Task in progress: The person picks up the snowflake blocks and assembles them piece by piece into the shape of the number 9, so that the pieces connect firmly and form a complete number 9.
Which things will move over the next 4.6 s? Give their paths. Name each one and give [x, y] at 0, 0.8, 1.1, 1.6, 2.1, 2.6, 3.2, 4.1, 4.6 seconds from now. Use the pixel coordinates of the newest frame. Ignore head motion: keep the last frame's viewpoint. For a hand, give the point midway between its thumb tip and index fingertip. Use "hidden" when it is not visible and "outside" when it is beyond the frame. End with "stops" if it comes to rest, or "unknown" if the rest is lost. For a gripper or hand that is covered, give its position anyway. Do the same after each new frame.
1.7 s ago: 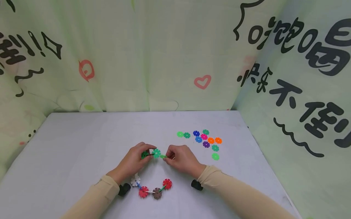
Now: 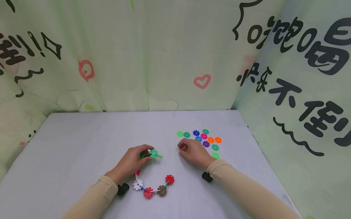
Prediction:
teal green snowflake block: [187, 135] [186, 135] [187, 135] [186, 136] [175, 150] [164, 157] [162, 156] stops
right hand: [183, 149] [190, 137] [191, 134] [191, 135] [181, 148] [171, 154] [170, 154] [179, 147] [186, 136]

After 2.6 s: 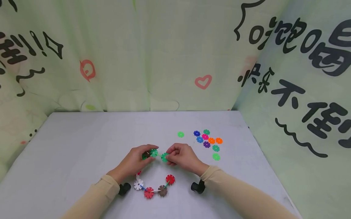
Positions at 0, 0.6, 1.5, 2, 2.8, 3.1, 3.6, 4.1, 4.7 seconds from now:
teal green snowflake block: [165, 158] [163, 157] [162, 157] [161, 157] [161, 157] [160, 156] [160, 156] [159, 153] [158, 153]
light green snowflake block: [181, 134] [181, 134] [181, 134] [181, 134] [181, 137] [182, 138] [178, 145] [165, 156] [163, 155]
right hand: [172, 155] [171, 155] [180, 148] [187, 137] [186, 137] [187, 138] [184, 145] [173, 156] [170, 156]

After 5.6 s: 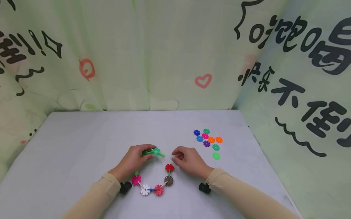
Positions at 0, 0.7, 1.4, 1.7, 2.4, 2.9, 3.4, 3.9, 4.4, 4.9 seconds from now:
left hand: [161, 152] [161, 152] [160, 153] [161, 153] [163, 154] [164, 154] [163, 154] [164, 156] [165, 159] [161, 159]
right hand: [177, 157] [176, 165] [175, 161] [174, 160] [173, 161] [172, 160] [172, 160] [172, 160] [171, 158] [169, 156]

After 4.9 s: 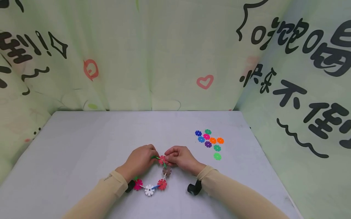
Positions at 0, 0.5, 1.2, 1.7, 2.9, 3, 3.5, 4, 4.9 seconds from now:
light green snowflake block: [218, 156] [218, 156] [218, 156] [218, 157] [209, 157] [202, 156] [171, 155] [168, 158] [167, 158]
right hand: [170, 156] [185, 159] [214, 158] [223, 156] [213, 155] [207, 155] [178, 156] [176, 159] [175, 159]

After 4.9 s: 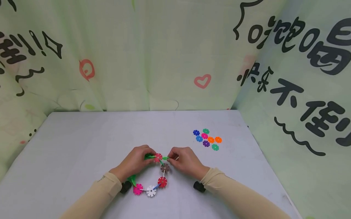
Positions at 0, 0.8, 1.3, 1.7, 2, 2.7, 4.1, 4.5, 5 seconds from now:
right hand: [173, 159] [173, 159] [172, 159] [171, 156] [172, 157] [168, 157] [194, 151] [219, 147] [219, 147]

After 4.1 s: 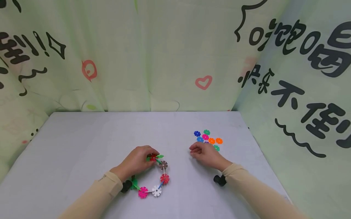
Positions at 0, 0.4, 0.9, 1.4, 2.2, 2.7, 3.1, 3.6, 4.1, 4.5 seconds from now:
teal green snowflake block: [217, 148] [217, 148] [216, 148] [217, 148] [168, 156] [166, 156] stops
right hand: [195, 152] [220, 148] [220, 148] [220, 147] [174, 153] [173, 153] stops

